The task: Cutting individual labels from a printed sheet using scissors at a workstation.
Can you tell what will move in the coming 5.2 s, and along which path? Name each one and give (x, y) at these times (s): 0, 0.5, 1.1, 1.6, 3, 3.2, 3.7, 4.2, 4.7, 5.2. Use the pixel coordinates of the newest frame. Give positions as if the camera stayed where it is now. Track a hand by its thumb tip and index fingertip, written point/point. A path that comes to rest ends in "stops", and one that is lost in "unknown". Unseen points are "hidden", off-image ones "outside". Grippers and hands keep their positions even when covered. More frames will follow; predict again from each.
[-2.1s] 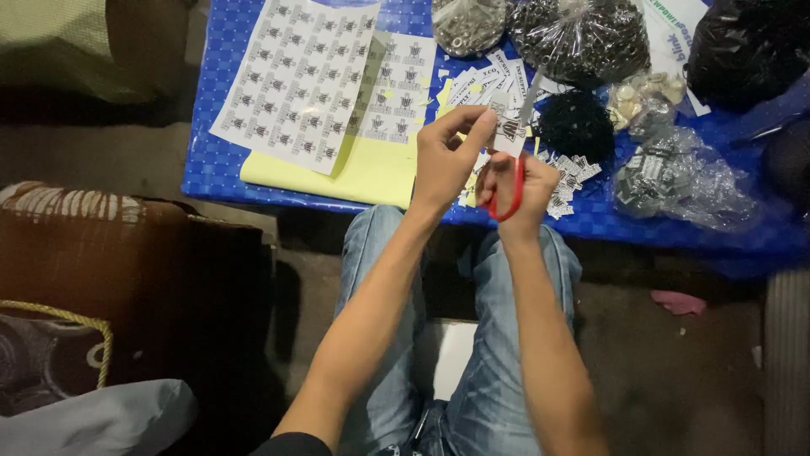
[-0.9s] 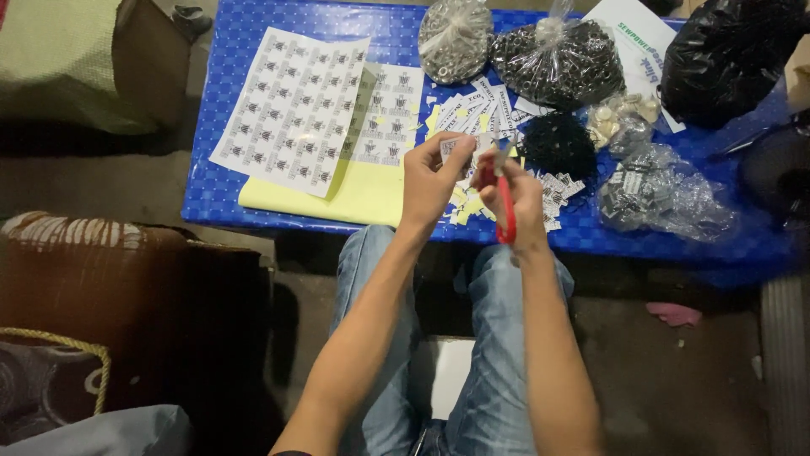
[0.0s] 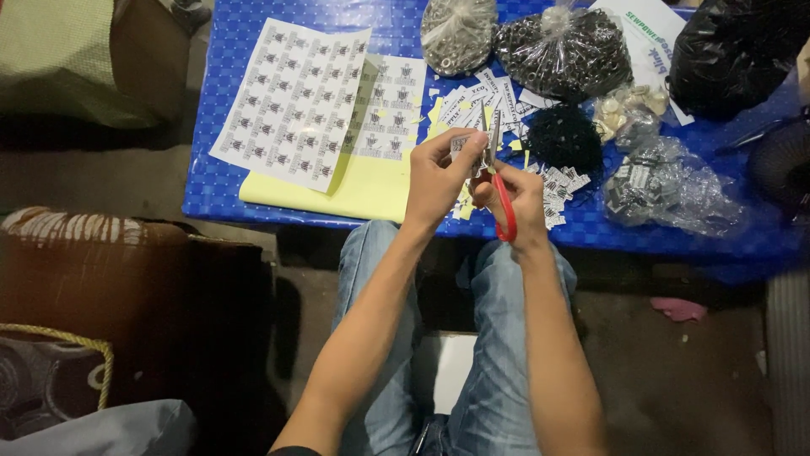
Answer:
red-handled scissors: (492, 171) (496, 166) (499, 167) (503, 174) (509, 183) (509, 184) (510, 176) (508, 180) (508, 176) (535, 152)
small printed label: (468, 149) (476, 154) (482, 159) (477, 166) (478, 168) (478, 168) (484, 167) (479, 167) (482, 166) (477, 156)
left hand: (485, 134)/(489, 136) (484, 134)/(491, 137) (486, 134)/(494, 137) (488, 143)/(493, 144) (498, 158)/(501, 160) (498, 158)/(502, 160) (497, 145)/(501, 146) (494, 154)/(502, 155) (494, 144)/(501, 147) (498, 148)/(495, 146)
right hand: (463, 187)/(467, 197) (468, 177)/(470, 198) (482, 168)/(483, 200) (494, 192)/(490, 209) (505, 199)/(505, 222) (506, 201)/(504, 224) (513, 177)/(491, 209) (507, 194)/(509, 219) (509, 178)/(492, 209) (518, 153)/(511, 152)

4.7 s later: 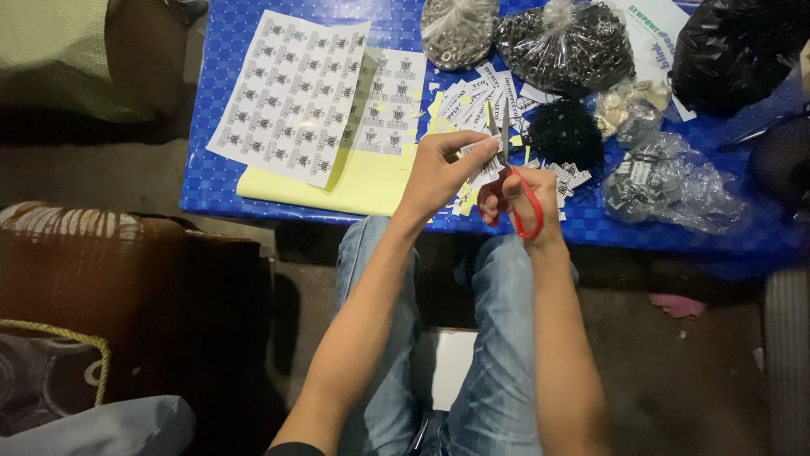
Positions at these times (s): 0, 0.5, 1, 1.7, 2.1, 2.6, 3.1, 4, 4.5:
red-handled scissors: (509, 171) (537, 147) (550, 146) (553, 145) (497, 160) (499, 161) (500, 160) (504, 160) (504, 172)
small printed label: (482, 161) (477, 151) (494, 165) (492, 123) (465, 114) (472, 114) (475, 118) (476, 119) (482, 126)
left hand: (495, 139)/(502, 142) (499, 143)/(496, 141) (505, 146)/(500, 152) (501, 134)/(501, 146) (484, 117)/(489, 135) (493, 121)/(498, 130) (492, 127)/(498, 138) (487, 129)/(491, 144) (488, 136)/(487, 150)
right hand: (510, 173)/(493, 205) (519, 147)/(512, 147) (509, 155)/(522, 139) (511, 139)/(524, 128) (467, 168)/(467, 173) (462, 167)/(468, 178) (470, 165)/(470, 182) (480, 167)/(478, 195) (482, 177)/(488, 207)

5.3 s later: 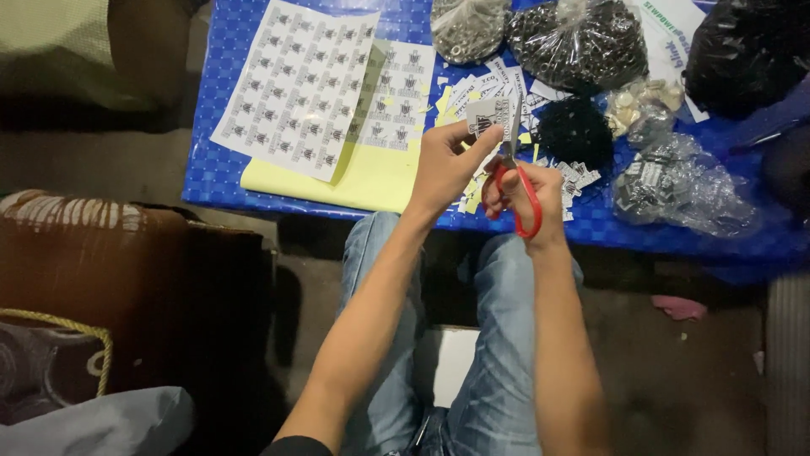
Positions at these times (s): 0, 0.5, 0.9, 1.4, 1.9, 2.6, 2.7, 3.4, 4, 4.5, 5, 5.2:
red-handled scissors: (513, 162) (515, 166) (519, 159) (520, 162) (519, 166) (517, 175) (516, 175) (517, 165) (521, 177) (526, 176) (539, 159) (578, 147)
small printed label: (489, 118) (494, 122) (499, 118) (499, 122) (496, 126) (494, 130) (493, 131) (493, 126) (492, 134) (508, 120) (485, 95) (526, 138)
left hand: (499, 129)/(502, 146) (498, 135)/(499, 150) (509, 130)/(509, 149) (510, 133)/(509, 152) (507, 139)/(507, 155) (506, 144)/(505, 153) (504, 144)/(503, 154) (506, 137)/(498, 159) (500, 149)/(500, 157) (508, 130)/(508, 142) (483, 114)/(492, 123) (519, 148)/(519, 155)
right hand: (500, 167)/(490, 200) (505, 171)/(500, 204) (518, 161)/(498, 195) (515, 163)/(498, 201) (516, 168)/(502, 202) (503, 185)/(505, 211) (504, 179)/(504, 210) (513, 167)/(500, 206) (510, 187)/(514, 217) (510, 185)/(515, 211) (500, 169)/(509, 150) (537, 152)/(553, 137)

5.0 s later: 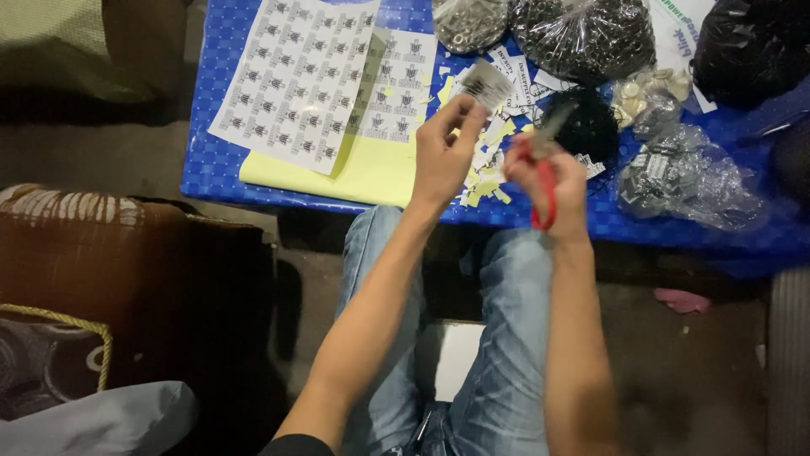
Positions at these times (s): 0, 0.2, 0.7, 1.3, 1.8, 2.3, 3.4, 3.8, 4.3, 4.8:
red-handled scissors: (540, 152) (580, 140) (517, 161) (520, 162) (521, 161) (520, 160) (558, 137) (555, 136) (587, 136) (539, 149)
small printed label: (485, 86) (527, 130) (527, 104) (535, 113) (534, 114) (534, 112) (531, 125) (488, 101) (511, 127) (500, 124)
left hand: (483, 105)/(492, 114) (519, 140)/(520, 147) (508, 111)/(511, 119) (515, 120)/(520, 127) (515, 118)/(517, 124) (516, 116)/(516, 121) (536, 125)/(528, 132) (495, 102)/(496, 129) (520, 129)/(516, 131) (514, 118)/(514, 118)
right hand: (500, 162)/(510, 143) (538, 144)/(555, 129) (480, 182)/(492, 157) (493, 170)/(495, 189) (490, 168)/(501, 200) (492, 164)/(501, 198) (518, 130)/(524, 132) (517, 136)/(528, 127) (550, 129)/(564, 120) (501, 149)/(508, 139)

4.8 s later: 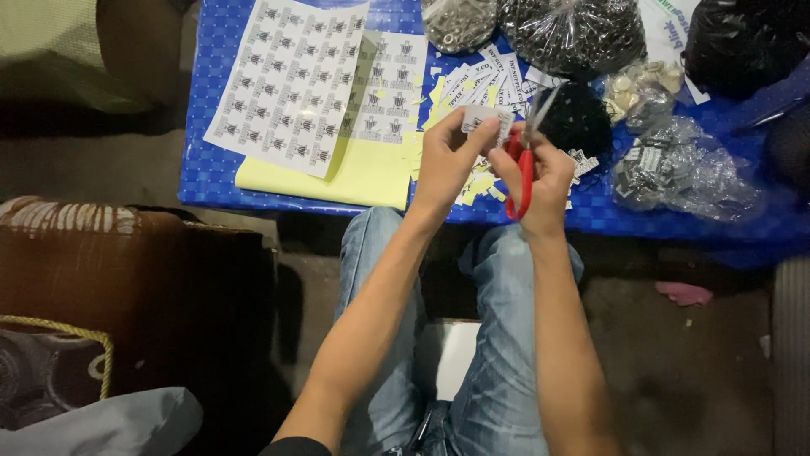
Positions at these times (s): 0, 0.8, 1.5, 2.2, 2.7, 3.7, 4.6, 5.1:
red-handled scissors: (526, 147) (503, 153) (507, 153) (507, 151) (510, 155) stops
left hand: (500, 117)/(501, 117) (494, 111)/(491, 119) (493, 115)/(491, 123) (491, 120)/(488, 124) (486, 126)/(485, 124) (494, 123)/(492, 120) (500, 124)/(497, 124) (492, 125)/(491, 125)
right hand: (488, 149)/(496, 138) (480, 154)/(475, 173) (485, 157)/(484, 188) (493, 157)/(485, 187) (497, 165)/(496, 195) (504, 154)/(490, 190) (507, 147)/(495, 187) (500, 164)/(501, 197)

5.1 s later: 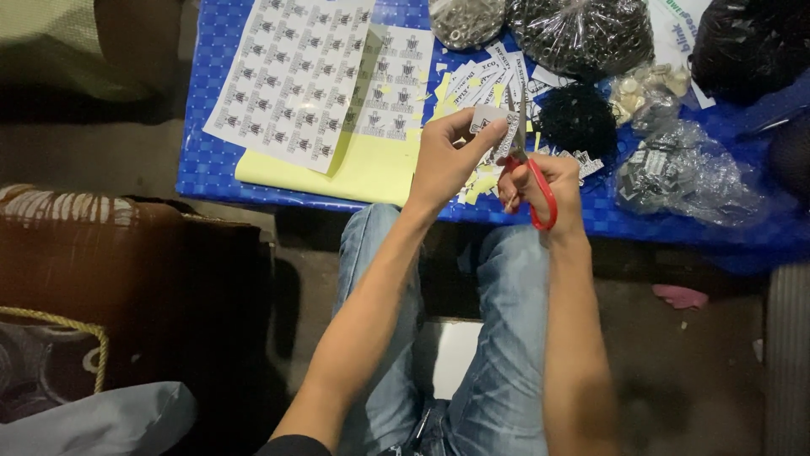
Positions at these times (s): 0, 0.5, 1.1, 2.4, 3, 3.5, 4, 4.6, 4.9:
red-handled scissors: (523, 156) (514, 148) (518, 153) (566, 109) (511, 151) stops
small printed label: (495, 127) (501, 117) (502, 127) (493, 98) stops
left hand: (502, 123)/(500, 123) (483, 104)/(490, 146) (502, 111)/(497, 151) (499, 113)/(503, 133) (496, 109)/(500, 136) (499, 108)/(507, 135) (496, 115)/(502, 142) (497, 116)/(500, 142) (495, 117)/(495, 144)
right hand: (510, 163)/(509, 196) (512, 150)/(497, 182) (495, 151)/(485, 188) (526, 135)/(547, 100) (482, 169)/(482, 142) (489, 160)/(482, 152) (509, 149)/(484, 166) (508, 157)/(486, 179) (507, 163)/(488, 188)

